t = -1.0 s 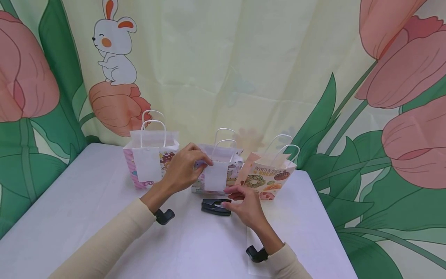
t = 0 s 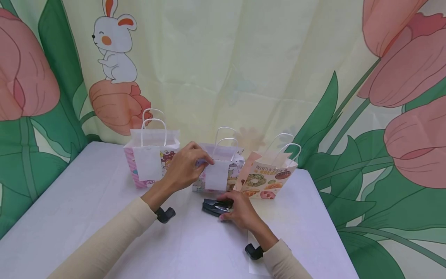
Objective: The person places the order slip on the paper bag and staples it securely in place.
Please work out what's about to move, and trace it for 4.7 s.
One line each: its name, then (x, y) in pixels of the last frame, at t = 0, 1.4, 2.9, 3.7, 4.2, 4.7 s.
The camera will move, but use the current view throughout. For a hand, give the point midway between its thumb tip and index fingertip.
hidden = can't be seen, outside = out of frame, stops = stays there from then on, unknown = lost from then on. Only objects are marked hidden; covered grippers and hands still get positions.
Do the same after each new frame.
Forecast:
black stapler: (217, 208) (217, 207) (230, 156) (227, 153) (222, 153) (220, 153)
right hand: (220, 210) (219, 212) (227, 160) (223, 157) (219, 158) (216, 158)

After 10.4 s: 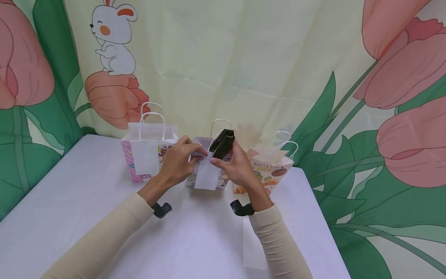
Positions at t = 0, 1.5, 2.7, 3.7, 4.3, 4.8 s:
black stapler: (222, 144) (226, 184) (221, 218) (251, 216) (275, 220) (293, 225)
left hand: (205, 157) (205, 155) (206, 154) (256, 170) (266, 168) (266, 166)
right hand: (217, 150) (225, 190) (223, 224) (252, 222) (276, 225) (294, 230)

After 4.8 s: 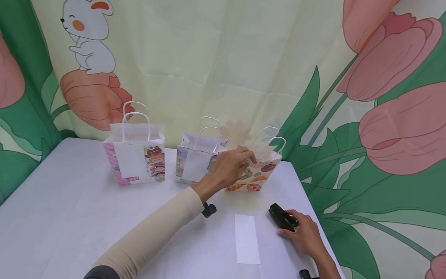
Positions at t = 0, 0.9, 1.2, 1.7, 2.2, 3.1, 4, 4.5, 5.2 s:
white order slip: (247, 239) (247, 239) (247, 239) (247, 239) (248, 239) (248, 229) (256, 190) (255, 182) (255, 180)
right hand: (284, 223) (280, 218) (268, 219) (252, 234) (253, 234) (256, 224) (266, 191) (266, 178) (265, 176)

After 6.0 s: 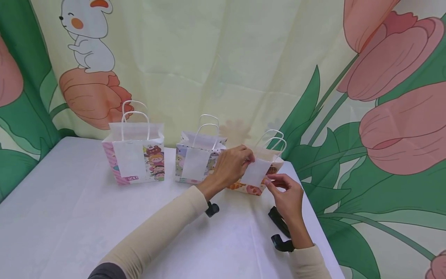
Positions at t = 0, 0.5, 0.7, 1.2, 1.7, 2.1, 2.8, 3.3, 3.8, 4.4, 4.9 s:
black stapler: (280, 222) (280, 222) (280, 222) (280, 221) (281, 220) (280, 219) (276, 196) (273, 183) (274, 170) (274, 157) (263, 157)
right hand: (270, 178) (279, 195) (281, 203) (281, 217) (283, 224) (282, 224) (279, 201) (275, 188) (275, 174) (274, 160) (265, 160)

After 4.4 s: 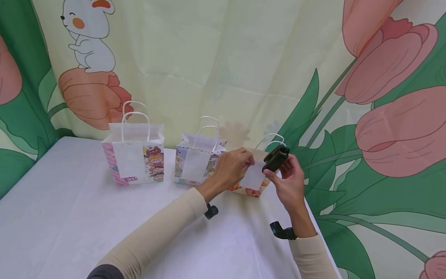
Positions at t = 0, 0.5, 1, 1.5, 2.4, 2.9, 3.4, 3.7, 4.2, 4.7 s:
black stapler: (276, 158) (266, 158) (264, 159) (262, 156) (261, 160) (260, 164) (262, 164) (263, 162) stops
right hand: (274, 162) (265, 162) (263, 164) (261, 162) (259, 164) (258, 168) (260, 168) (261, 167) stops

